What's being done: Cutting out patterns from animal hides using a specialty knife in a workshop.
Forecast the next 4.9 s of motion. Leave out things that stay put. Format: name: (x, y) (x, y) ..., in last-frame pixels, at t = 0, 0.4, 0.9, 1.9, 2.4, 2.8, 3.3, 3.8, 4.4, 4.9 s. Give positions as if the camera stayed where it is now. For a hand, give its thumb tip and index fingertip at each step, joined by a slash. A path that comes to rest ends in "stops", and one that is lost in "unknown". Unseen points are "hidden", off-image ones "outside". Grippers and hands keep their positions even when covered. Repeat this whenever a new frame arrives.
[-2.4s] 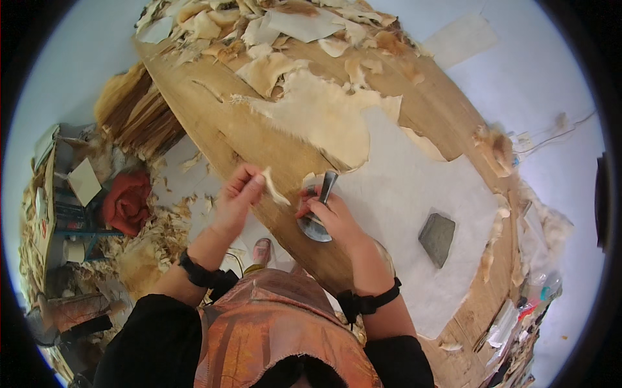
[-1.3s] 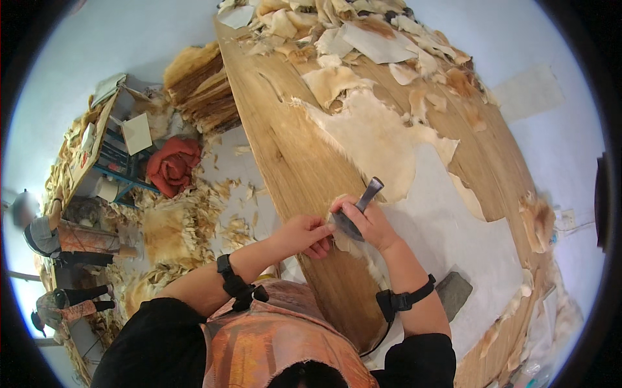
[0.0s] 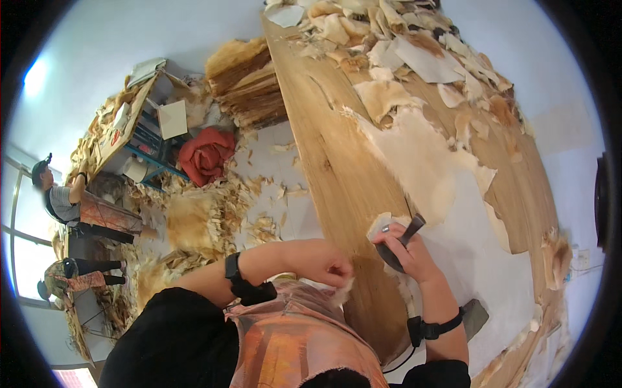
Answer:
curved-blade metal knife: (401, 242) (437, 247) (395, 256) (384, 235) (430, 369) outside outside outside stops
white paper vest pattern: (471, 267) (471, 267) (471, 267) (471, 267) (471, 267) (471, 267) (471, 334) (486, 341) (483, 326) (455, 291)
gray stone weight: (473, 317) (473, 317) (473, 317) (473, 317) (473, 317) (473, 317) (473, 317) (485, 330) (475, 324) (432, 322)
large cream fur hide: (416, 160) (416, 160) (416, 160) (416, 160) (420, 163) (472, 182) (443, 261) (471, 276) (455, 290) (375, 326)
curved tan fur strip: hidden hidden (508, 353) (508, 353) (508, 353) (508, 353) (508, 353) (508, 353) (508, 353) (504, 251)
left hand: (345, 276)/(339, 275) (370, 219)/(380, 215) (383, 222)/(385, 219) (392, 215)/(392, 212) (369, 122)/(382, 129) (425, 225)/(452, 211) (422, 216)/(433, 198) (416, 317)/(434, 315) (436, 267)/(441, 273) (483, 227)/(497, 217)
right hand: (387, 239)/(380, 243) (441, 243)/(427, 250) (397, 244)/(388, 241) (382, 223)/(380, 226) (431, 355)/(417, 354) outside outside (458, 298)/(488, 298) (430, 276)/(439, 266) (348, 343)/(352, 332)

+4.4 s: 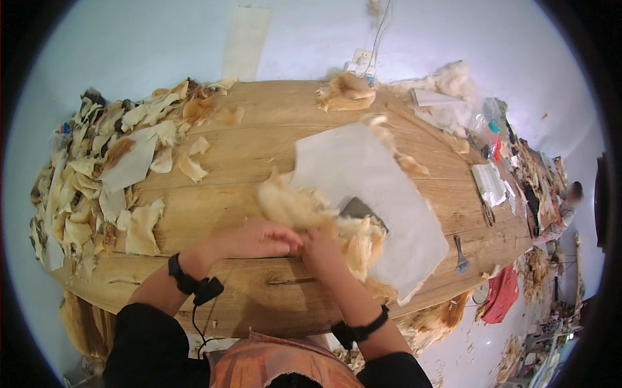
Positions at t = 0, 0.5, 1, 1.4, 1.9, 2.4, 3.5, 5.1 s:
white paper vest pattern: (369, 199) (327, 222) (296, 220) (297, 223) (319, 225) (330, 216) (330, 211) (320, 224)
gray stone weight: (362, 213) (349, 252) (342, 202) (336, 196) (341, 194) (341, 194) (338, 191) (356, 154)
large cream fur hide: (326, 223) (343, 301) (380, 220) (372, 180) (426, 201) (437, 195) (453, 210) (430, 264)
curved tan fur strip: (403, 157) (311, 155) (191, 163) stops
left hand: (289, 252)/(299, 245) (281, 174)/(277, 156) (226, 240)/(215, 237) (255, 250)/(243, 226) (287, 245)/(280, 214) (278, 243)/(272, 214) (289, 242)/(272, 217) (260, 315)/(262, 296)
right hand: (305, 247)/(298, 235) (352, 328)/(342, 325) (395, 225)/(391, 220) (362, 218)/(361, 197) (442, 198)/(444, 185) (405, 212)/(405, 200) (348, 217)/(335, 202) (465, 243)/(470, 239)

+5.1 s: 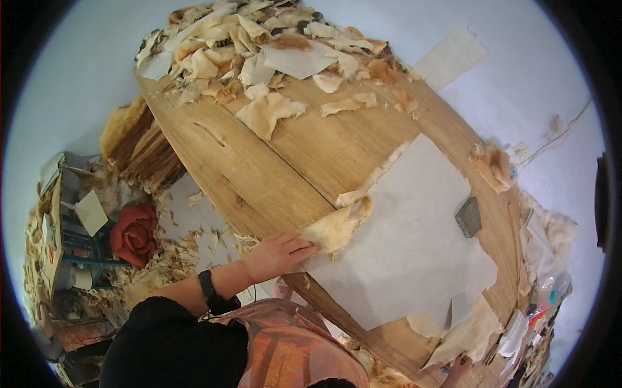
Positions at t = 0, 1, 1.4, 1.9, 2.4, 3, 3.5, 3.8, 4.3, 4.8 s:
curved-blade metal knife: hidden hidden (495, 337) (422, 286) (417, 290) (407, 271) (385, 238) (386, 243) (334, 205) (318, 183)
white paper vest pattern: (408, 238) (429, 228) (425, 212) stops
large cream fur hide: (457, 335) (423, 291) stops
cream hide offcut with a thin tail: hidden hidden hidden hidden hidden (296, 234) (298, 239) (288, 241) (290, 234) (240, 226)
left hand: (295, 262)/(313, 248) (400, 222)/(404, 211) (384, 296)/(393, 286) (387, 301)/(391, 296) (386, 298)/(389, 292) (392, 299)/(392, 295) (382, 289)/(382, 278) (365, 263)/(365, 253) (338, 256)/(340, 253) (200, 200)/(218, 186)
right hand: (457, 354)/(462, 355) (464, 352)/(471, 346) (509, 321)/(509, 316) (412, 281)/(404, 280) (407, 286)/(399, 282) (396, 267)/(390, 264) (370, 240)/(364, 237) (369, 240)/(362, 238) (322, 210)/(314, 207) (302, 187)/(292, 185)

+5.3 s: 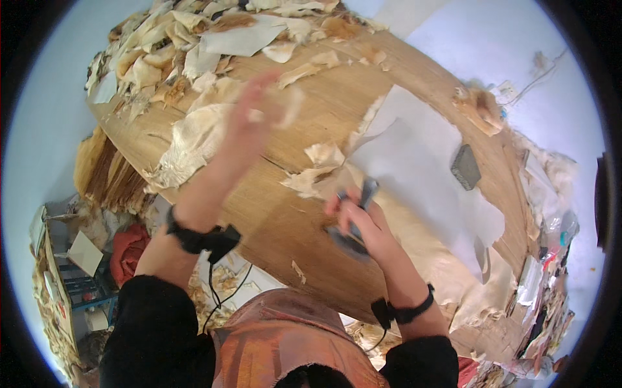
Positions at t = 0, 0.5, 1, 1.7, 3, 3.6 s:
curved-blade metal knife: (358, 215) (461, 292) (412, 220) (349, 200) (448, 312) (454, 284)
white paper vest pattern: (428, 170) (426, 186) (408, 200) (408, 200) (408, 200) (438, 186)
cream hide offcut with a thin tail: (194, 141) (211, 133) (211, 133) (211, 133) (214, 161) (222, 151)
left hand: (281, 111)/(278, 80) (359, 180)/(369, 175) (313, 201)/(321, 198) (324, 195)/(326, 189) (265, 174)/(261, 168) (396, 174)/(387, 175)
right hand: (348, 205)/(343, 223) (447, 286)/(450, 279) (426, 211)/(411, 206) (344, 190)/(340, 187) (451, 295)/(437, 300) (438, 281)/(446, 266)

